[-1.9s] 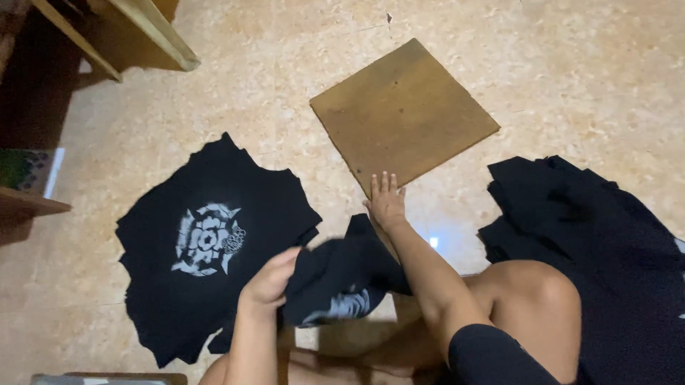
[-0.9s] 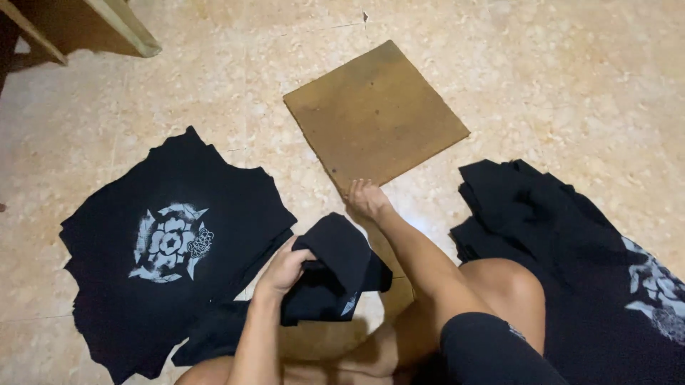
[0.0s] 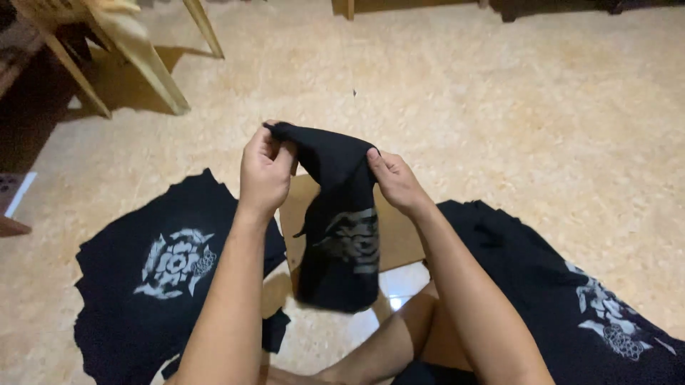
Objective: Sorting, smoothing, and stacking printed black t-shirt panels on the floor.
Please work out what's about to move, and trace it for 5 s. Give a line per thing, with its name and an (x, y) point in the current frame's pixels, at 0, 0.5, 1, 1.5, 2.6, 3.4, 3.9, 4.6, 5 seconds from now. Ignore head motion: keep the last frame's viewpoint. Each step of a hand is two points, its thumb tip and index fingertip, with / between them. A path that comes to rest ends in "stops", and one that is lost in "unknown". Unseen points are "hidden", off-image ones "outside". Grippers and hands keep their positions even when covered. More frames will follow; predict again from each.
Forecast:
black t-shirt panel with white flower print: (340, 219) (349, 201) (321, 220) (335, 188) (320, 199) (333, 228) (318, 191) (349, 218) (462, 228)
left hand: (293, 138)/(298, 141) (303, 172)/(315, 185) (286, 174)/(296, 163) (221, 146)/(230, 146) (199, 146)/(203, 143) (312, 174)/(310, 166) (241, 143)/(216, 151) (154, 183)/(143, 189) (461, 294)/(447, 288)
right hand: (373, 151)/(362, 174) (388, 112)/(387, 138) (335, 149)/(336, 166) (405, 115)/(414, 143) (385, 177)/(385, 163) (362, 204)/(362, 193) (396, 122)/(394, 119) (493, 136)/(495, 115) (589, 96)/(577, 76)

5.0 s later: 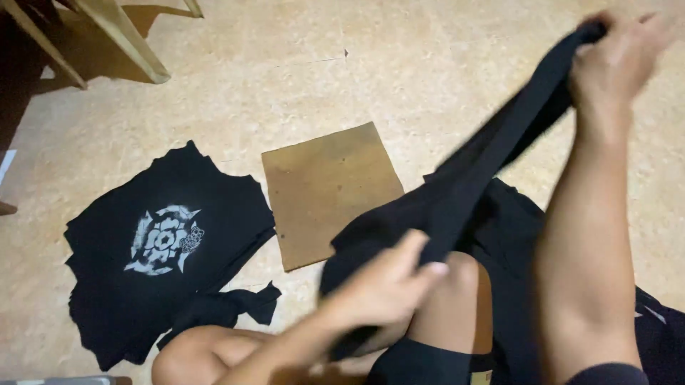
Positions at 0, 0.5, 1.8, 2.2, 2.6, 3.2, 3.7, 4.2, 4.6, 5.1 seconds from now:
black t-shirt panel with white flower print: (449, 198) (349, 174) (324, 191) (323, 195) (326, 199) (323, 197) (323, 200) (321, 186) (325, 198) (322, 188)
left hand: (442, 268)/(429, 261) (306, 225)/(287, 219) (237, 230)/(232, 234) (346, 258)/(336, 262) (345, 288)/(343, 291) (286, 189)/(285, 187) (258, 170)/(257, 174) (255, 141)/(252, 141) (262, 145)/(250, 132) (333, 212)/(321, 192)
right hand: (599, 46)/(587, 22) (335, 48)/(326, 39) (412, 179)/(421, 180) (416, 192)/(429, 180) (424, 194)/(426, 191) (389, 147)/(392, 145) (365, 134)/(373, 133) (377, 123)/(379, 123) (375, 125)/(379, 124) (325, 189)/(332, 173)

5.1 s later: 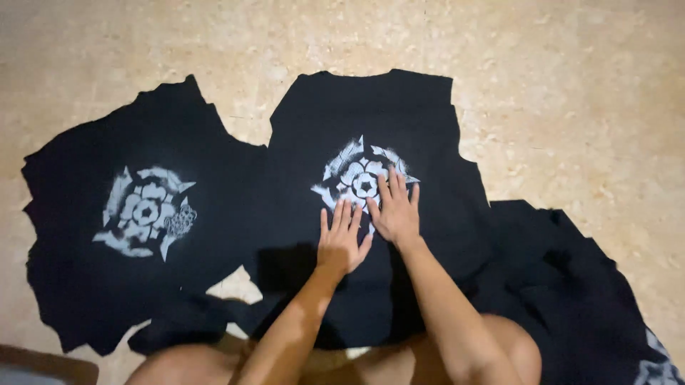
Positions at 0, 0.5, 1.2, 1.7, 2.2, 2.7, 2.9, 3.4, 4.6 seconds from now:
black t-shirt panel with white flower print: (366, 203) (365, 219) (367, 212) (369, 211) (377, 219) (357, 232) (356, 230) (352, 223) (356, 222)
left hand: (372, 234)/(361, 205) (371, 332)/(377, 312) (311, 222)/(283, 216) (300, 209)/(283, 205) (275, 204)/(263, 200) (270, 227)/(264, 224) (272, 224)/(265, 223) (338, 255)/(332, 241) (354, 258)/(343, 230)
right hand: (367, 199)/(379, 176) (371, 268)/(382, 225) (431, 207)/(456, 194) (460, 188)/(460, 200) (506, 205)/(480, 210) (472, 226)/(449, 235) (465, 223)/(442, 234) (416, 225)/(432, 205) (370, 250)/(382, 222)

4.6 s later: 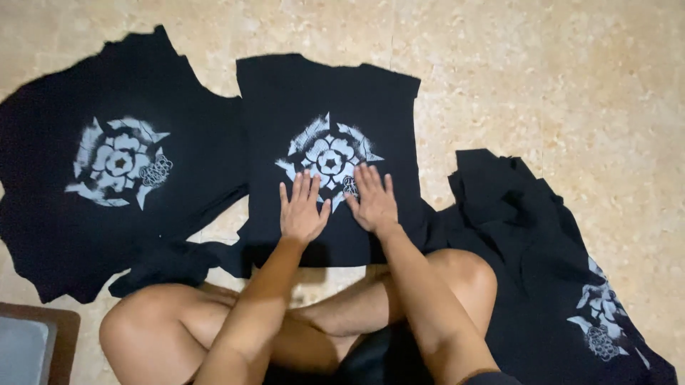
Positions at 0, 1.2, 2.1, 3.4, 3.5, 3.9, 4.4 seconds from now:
black t-shirt panel with white flower print: (330, 166) (327, 163) (328, 162) (331, 161) (329, 162) (329, 165) (349, 166)
left hand: (329, 201)/(318, 175) (331, 208)/(312, 180) (330, 210)/(312, 185) (316, 151)/(308, 125) (304, 144)/(292, 120) (300, 145)/(288, 126) (296, 143)/(284, 124)
right hand: (344, 194)/(355, 169) (336, 155)/(346, 129) (279, 157)/(286, 130) (375, 145)/(392, 125) (380, 144)/(396, 126) (382, 146)/(405, 129) (409, 148)/(433, 136)

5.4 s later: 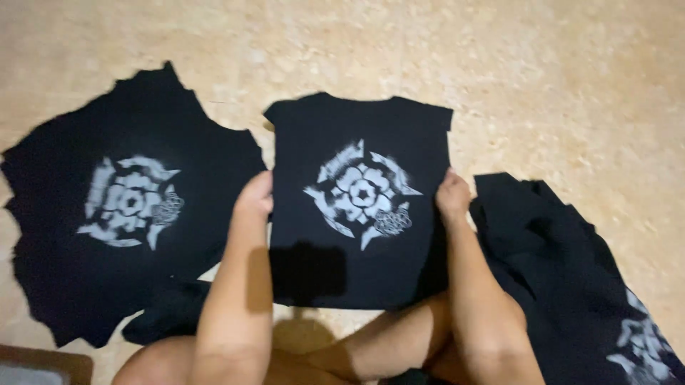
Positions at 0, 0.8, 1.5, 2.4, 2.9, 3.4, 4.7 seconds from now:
left hand: (270, 163)/(269, 166) (280, 154)/(286, 169) (340, 193)/(328, 162) (379, 302)/(377, 264) (302, 279)/(281, 274) (336, 251)/(320, 222) (329, 139)/(319, 118)
right hand: (451, 169)/(445, 181) (454, 175)/(443, 189) (401, 175)/(410, 159) (369, 205)/(379, 176) (362, 239)/(366, 209) (367, 229)/(375, 199) (402, 135)/(411, 125)

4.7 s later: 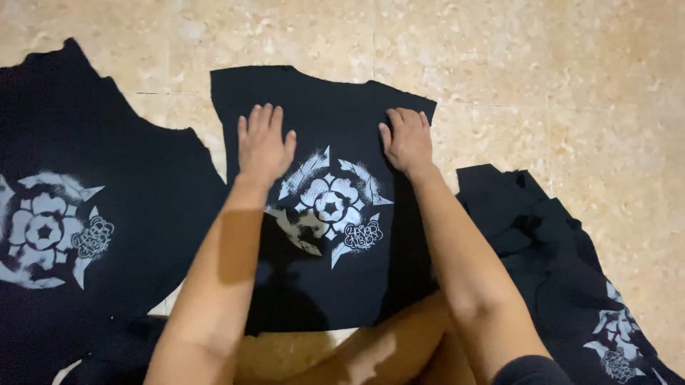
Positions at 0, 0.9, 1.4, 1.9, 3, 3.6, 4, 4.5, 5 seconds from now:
black t-shirt panel with white flower print: (330, 205) (334, 213) (335, 207) (333, 206) (336, 213) (334, 213) (332, 214) stops
left hand: (294, 134)/(280, 109) (297, 97)/(259, 116) (248, 110)/(224, 118) (330, 169)/(322, 138) (333, 238)/(317, 204) (336, 242)/(314, 210) (331, 260)/(302, 226) (325, 257)/(304, 225) (293, 248)/(284, 225)
right hand: (379, 124)/(388, 111) (378, 99)/(400, 125) (387, 101)/(402, 112) (354, 160)/(367, 130) (357, 200)/(368, 171) (356, 201)/(367, 172) (352, 213)/(380, 178) (370, 201)/(387, 174) (359, 199)/(373, 174)

